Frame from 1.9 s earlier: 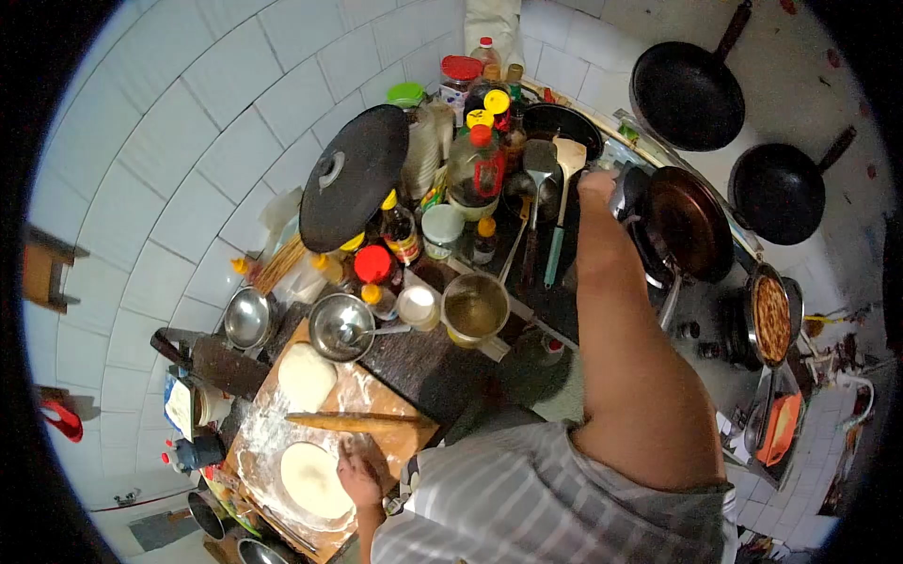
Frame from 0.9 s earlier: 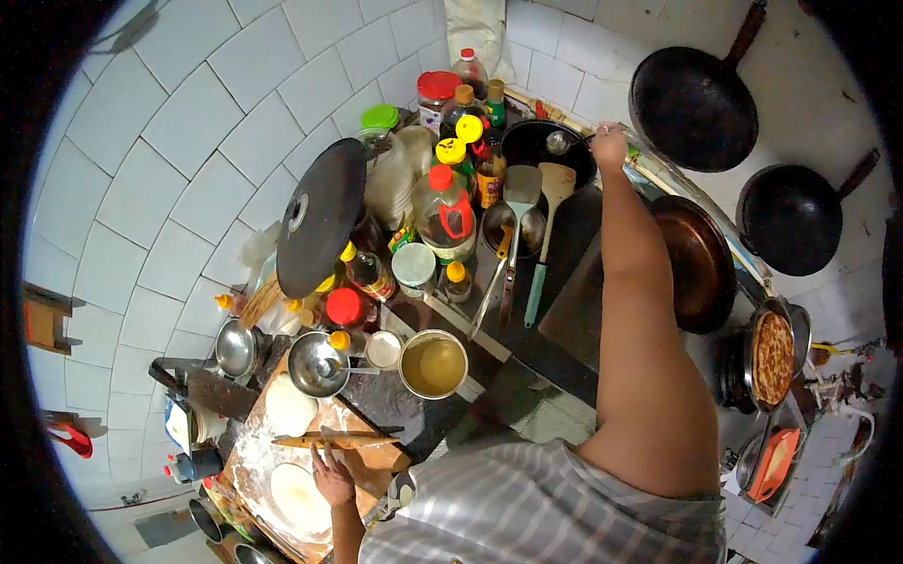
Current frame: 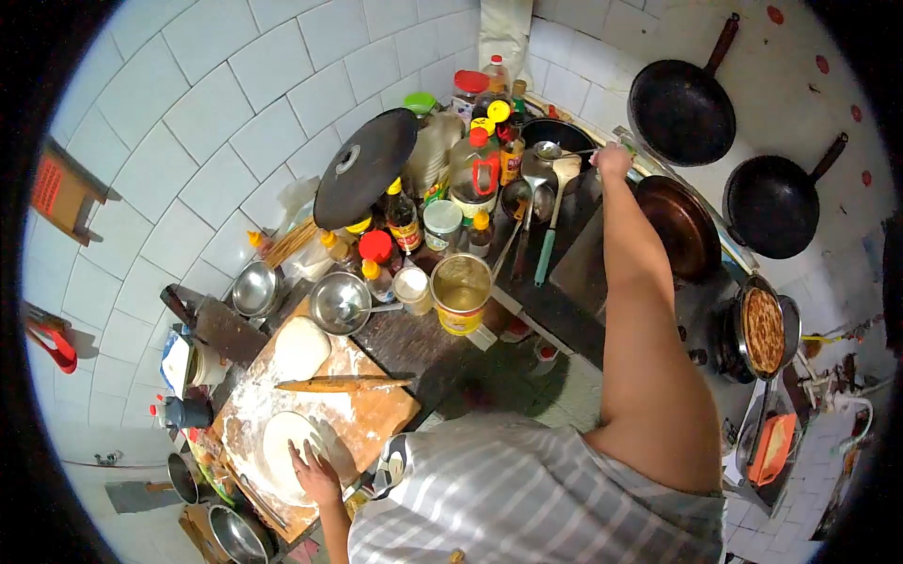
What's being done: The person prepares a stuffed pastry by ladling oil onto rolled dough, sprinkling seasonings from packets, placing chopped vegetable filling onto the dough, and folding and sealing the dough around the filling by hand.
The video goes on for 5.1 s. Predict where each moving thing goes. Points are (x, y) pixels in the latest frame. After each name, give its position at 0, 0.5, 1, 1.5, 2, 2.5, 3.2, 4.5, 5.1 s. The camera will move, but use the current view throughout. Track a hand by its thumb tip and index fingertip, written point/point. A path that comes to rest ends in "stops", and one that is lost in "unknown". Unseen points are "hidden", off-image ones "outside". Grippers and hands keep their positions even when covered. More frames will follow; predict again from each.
long-handled metal ladle: (562, 152) (560, 160) (291, 420) (263, 468) (285, 458) (276, 478) (272, 459) (291, 424) (578, 141)
left hand: (318, 460)/(305, 443) (279, 484)/(260, 471) (293, 514)/(280, 508) (303, 542)/(292, 539) (297, 535)/(286, 530) (304, 539)/(294, 535) (298, 537)/(287, 532) (292, 507)/(280, 501) (293, 490)/(282, 486)
right hand: (604, 144)/(606, 151) (627, 158)/(623, 144) (327, 385)/(323, 383) (277, 450)/(276, 445) (312, 448)/(310, 442) (300, 468)/(300, 459) (303, 456)/(301, 450) (346, 386)/(340, 389) (596, 151)/(607, 150)

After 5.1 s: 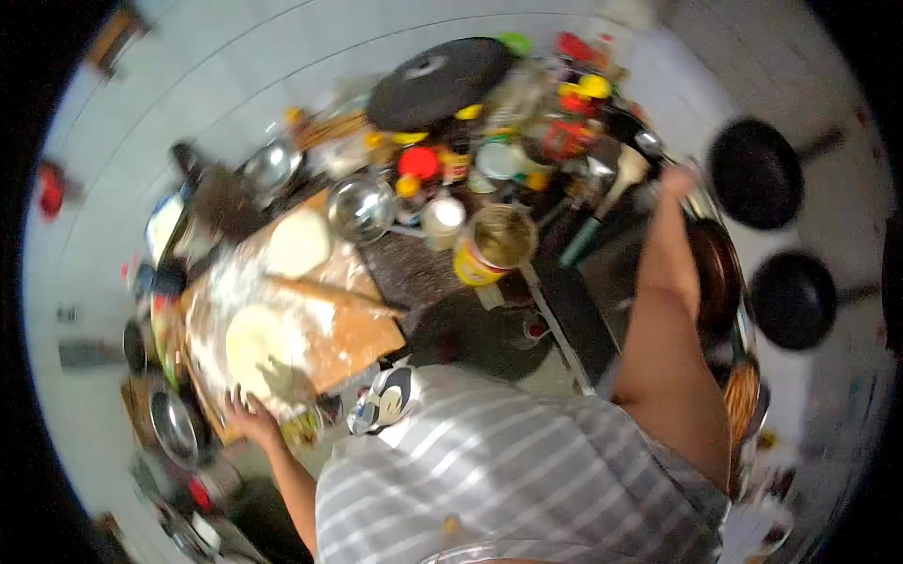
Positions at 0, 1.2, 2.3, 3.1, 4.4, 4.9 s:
left hand: (245, 394)/(235, 386) (234, 341)/(234, 342) (236, 363)/(232, 355) (228, 314)/(232, 308) (236, 347)/(238, 341) (227, 326)/(223, 321)
right hand: (667, 167)/(678, 172) (246, 318)/(247, 310) (242, 349)/(244, 344) (273, 317)/(280, 313) (252, 349)/(251, 341) (276, 313)/(284, 316)

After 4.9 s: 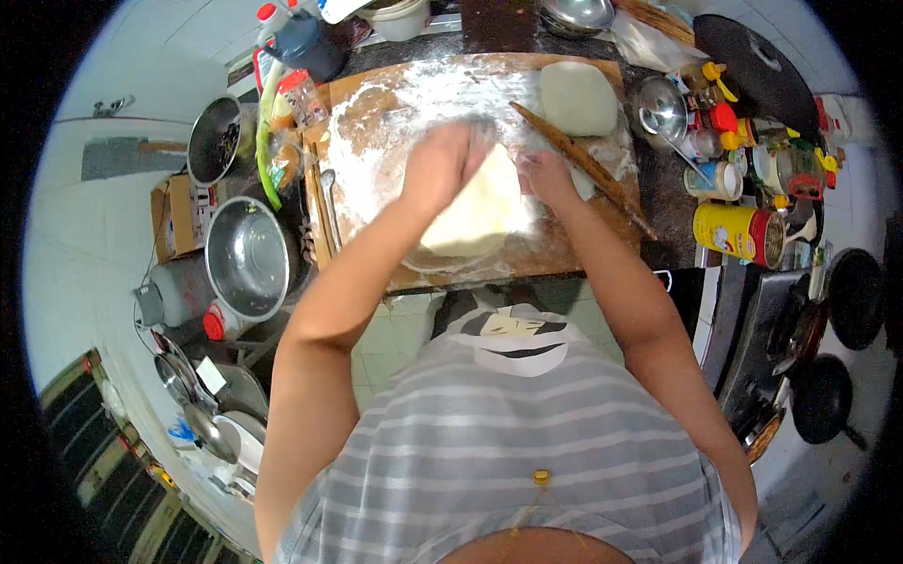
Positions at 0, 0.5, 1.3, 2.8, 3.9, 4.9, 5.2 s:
rolled round dough sheet: (473, 204) (456, 182) (453, 179) (458, 176) (462, 187) (460, 192) (459, 196)
left hand: (485, 151)/(476, 140) (483, 254)/(468, 251) (462, 226)/(436, 226) (420, 202)/(398, 194) (394, 189)/(391, 179) (401, 261)/(405, 247) (387, 212)/(386, 199)
right hand: (517, 160)/(517, 167) (489, 175)/(490, 181) (490, 176)/(495, 148) (493, 218)/(491, 212) (446, 263)/(432, 214) (456, 282)/(450, 276) (504, 239)/(500, 229)

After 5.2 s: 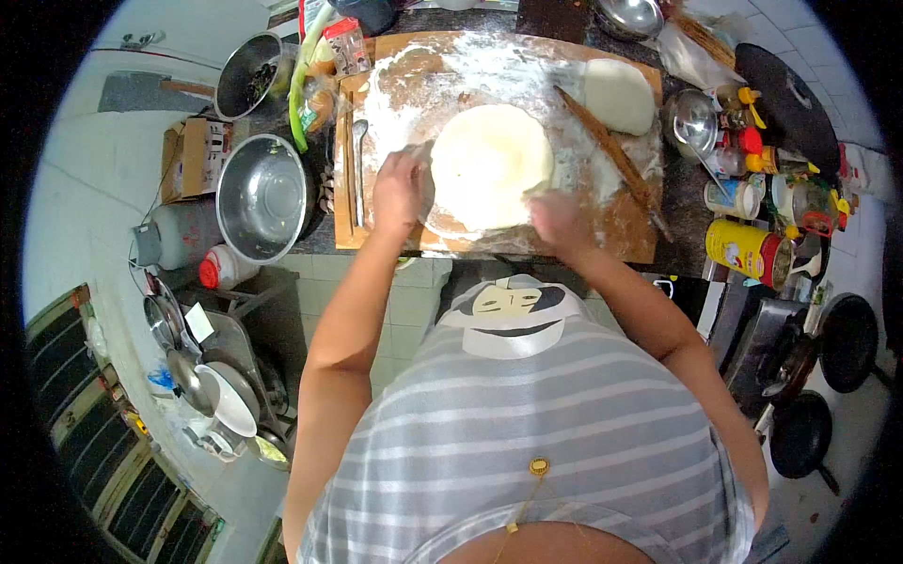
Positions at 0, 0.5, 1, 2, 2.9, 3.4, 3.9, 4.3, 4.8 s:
red-topped seasoning packet: (347, 47) (347, 47) (344, 44) (411, 95) (466, 160) (468, 155) (467, 156) (465, 155) (428, 155)
left hand: (421, 167)/(422, 154) (408, 175)/(417, 145) (349, 67)/(338, 72) (394, 87)/(381, 76) (447, 202)/(438, 191) (445, 193)/(435, 183) (445, 196)/(435, 186) (434, 199)/(427, 187) (408, 200)/(418, 198)
right hand: (531, 214)/(528, 204) (603, 189)/(608, 175) (656, 237)/(659, 239) (496, 110)/(496, 78) (503, 163)/(492, 155) (502, 162)/(493, 157) (498, 160)/(490, 156) (500, 163)/(492, 161) (498, 170)/(486, 165)

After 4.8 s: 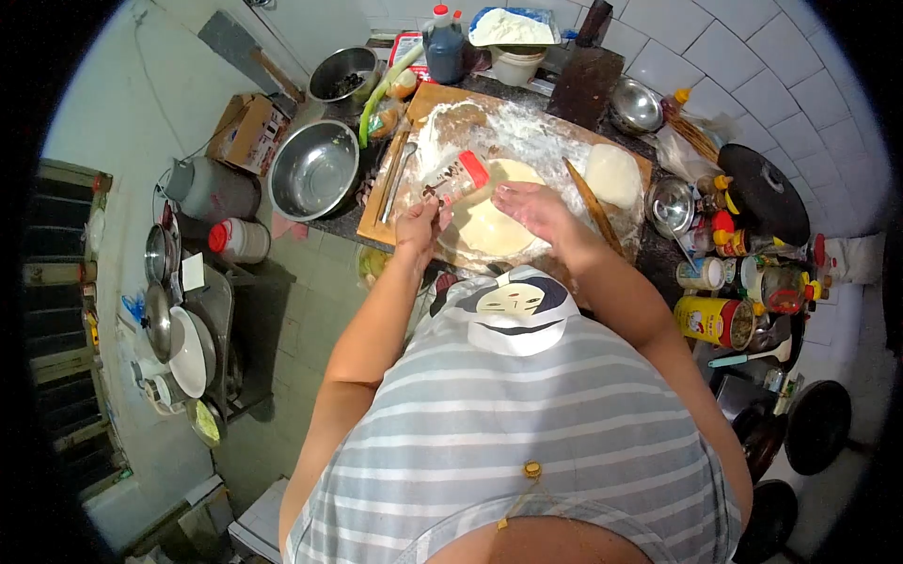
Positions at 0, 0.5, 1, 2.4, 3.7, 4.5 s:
red-topped seasoning packet: (457, 179) (394, 188) (391, 200) (387, 223) (462, 196) (477, 195)
left hand: (434, 199)/(441, 201) (385, 214)/(395, 212) (380, 224)/(389, 221) (380, 250)/(390, 246) (434, 214)/(441, 217) (446, 203)/(446, 199)
right hand: (506, 188)/(498, 187) (491, 181)/(485, 175) (505, 182)/(501, 179) (514, 218)/(510, 215) (511, 194)/(497, 198) (514, 200)/(502, 198)

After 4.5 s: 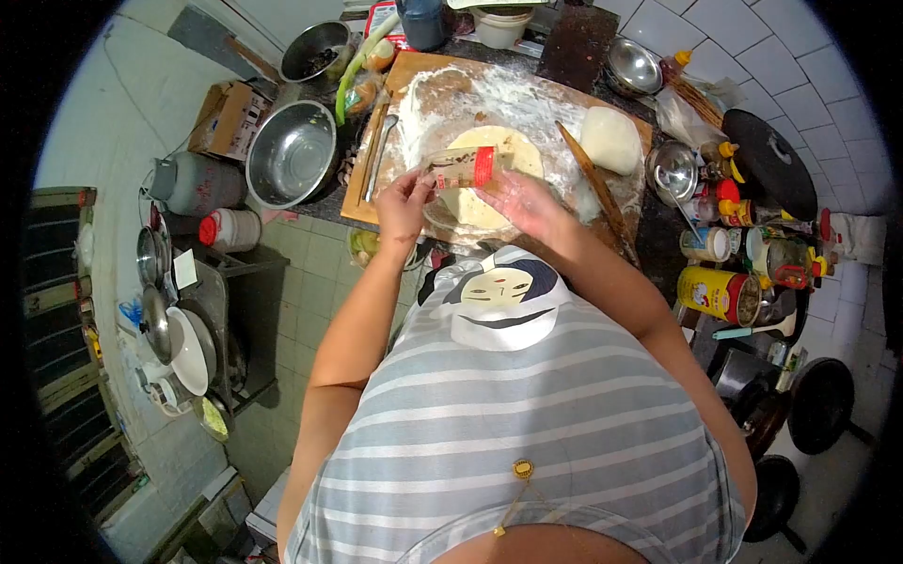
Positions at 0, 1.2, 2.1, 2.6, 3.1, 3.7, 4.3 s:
red-topped seasoning packet: (463, 168) (355, 193) (349, 191) (345, 200) (351, 199) (356, 198) (404, 99)
left hand: (429, 178)/(429, 173) (356, 220)/(364, 215) (353, 218)/(364, 215) (356, 225)/(366, 223) (359, 224)/(369, 221) (363, 221)/(376, 216) (407, 119)/(418, 119)
right hand: (503, 171)/(491, 169) (460, 182)/(459, 180) (477, 124)/(471, 121) (499, 115)/(496, 111) (471, 182)/(466, 180) (512, 144)/(509, 140) (476, 159)/(469, 143)

